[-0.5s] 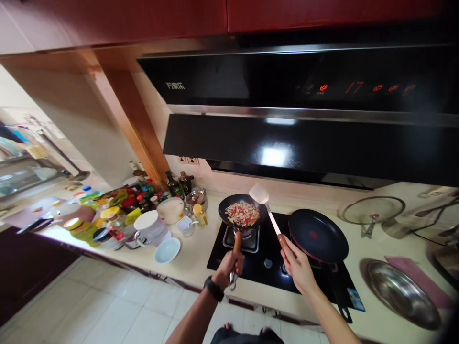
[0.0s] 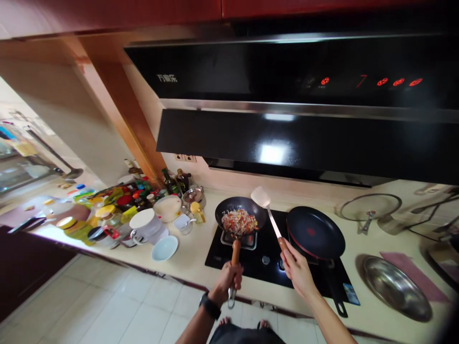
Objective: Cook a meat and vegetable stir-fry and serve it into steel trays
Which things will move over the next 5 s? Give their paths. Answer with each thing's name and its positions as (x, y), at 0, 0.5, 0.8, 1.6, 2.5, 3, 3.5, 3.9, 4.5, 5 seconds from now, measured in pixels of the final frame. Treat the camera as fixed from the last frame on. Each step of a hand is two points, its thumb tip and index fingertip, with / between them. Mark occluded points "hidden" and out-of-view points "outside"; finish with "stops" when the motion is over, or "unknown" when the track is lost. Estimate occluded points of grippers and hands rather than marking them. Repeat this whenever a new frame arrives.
metal spatula with wooden grip: (273, 221) (272, 215) (275, 224) (248, 226) (253, 232) (247, 208) (247, 227) (257, 238) (252, 237) (246, 235)
right hand: (285, 251)/(282, 242) (286, 248)/(284, 237) (287, 249)/(285, 241) (255, 228)/(255, 232) (269, 248)/(261, 238) (259, 206)/(257, 208) (264, 230)/(259, 226) (280, 252)/(271, 244) (267, 253)/(261, 243) (258, 251)/(255, 243)

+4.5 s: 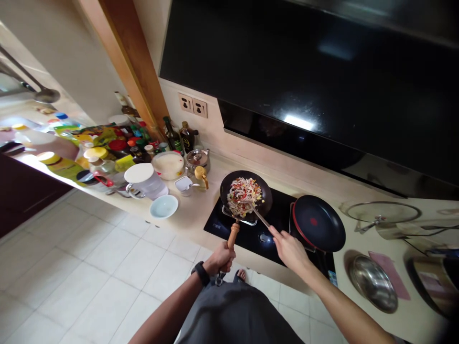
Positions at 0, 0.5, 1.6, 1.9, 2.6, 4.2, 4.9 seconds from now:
metal spatula with wooden grip: (261, 218) (258, 216) (259, 216) (265, 209) (257, 208) (255, 192) (266, 231)
right hand: (276, 238)/(270, 226) (271, 238)/(266, 226) (280, 232)/(273, 227) (279, 228)/(275, 219) (264, 213)/(261, 217) (267, 194)/(264, 198) (286, 260)/(274, 242)

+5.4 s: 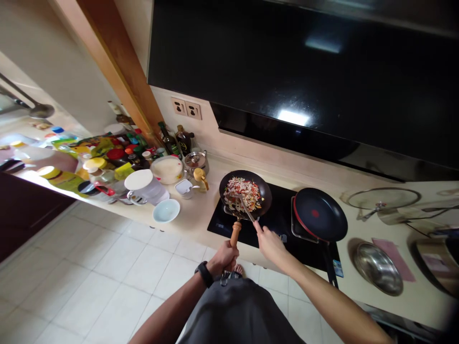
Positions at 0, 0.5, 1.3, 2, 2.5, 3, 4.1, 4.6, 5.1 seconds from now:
metal spatula with wooden grip: (247, 211) (259, 211) (272, 211) (290, 210) (292, 208) (294, 208) (287, 212) (296, 212) (292, 196)
right hand: (264, 231)/(258, 219) (273, 233)/(267, 220) (279, 244)/(279, 231) (297, 244)/(293, 228) (300, 245)/(295, 231) (304, 242)/(297, 227) (295, 242)/(294, 231) (306, 245)/(304, 235) (324, 206)/(307, 200)

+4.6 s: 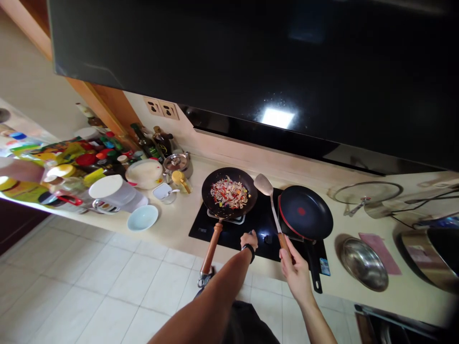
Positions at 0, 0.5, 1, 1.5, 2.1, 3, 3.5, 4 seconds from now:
metal spatula with wooden grip: (275, 213) (270, 197) (248, 191) (244, 195) (238, 220) (253, 196) (235, 181) (230, 209)
left hand: (263, 239)/(258, 234) (241, 250)/(238, 241) (222, 254)/(217, 250) unknown
right hand: (281, 249)/(283, 237) (300, 206)/(284, 200) (272, 198)/(263, 193) (255, 197)/(254, 199) (252, 239)/(246, 227) (265, 208)/(264, 203) (250, 180)/(246, 181) (251, 222)/(242, 214)

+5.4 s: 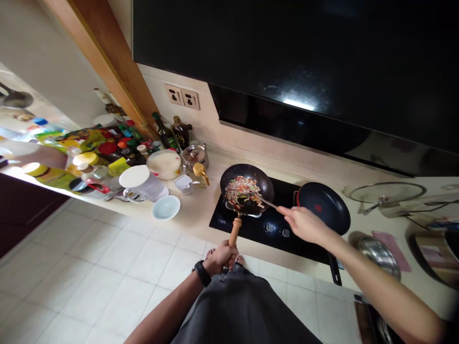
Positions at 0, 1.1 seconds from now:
right hand: (289, 217)/(277, 209) (288, 235)/(284, 226)

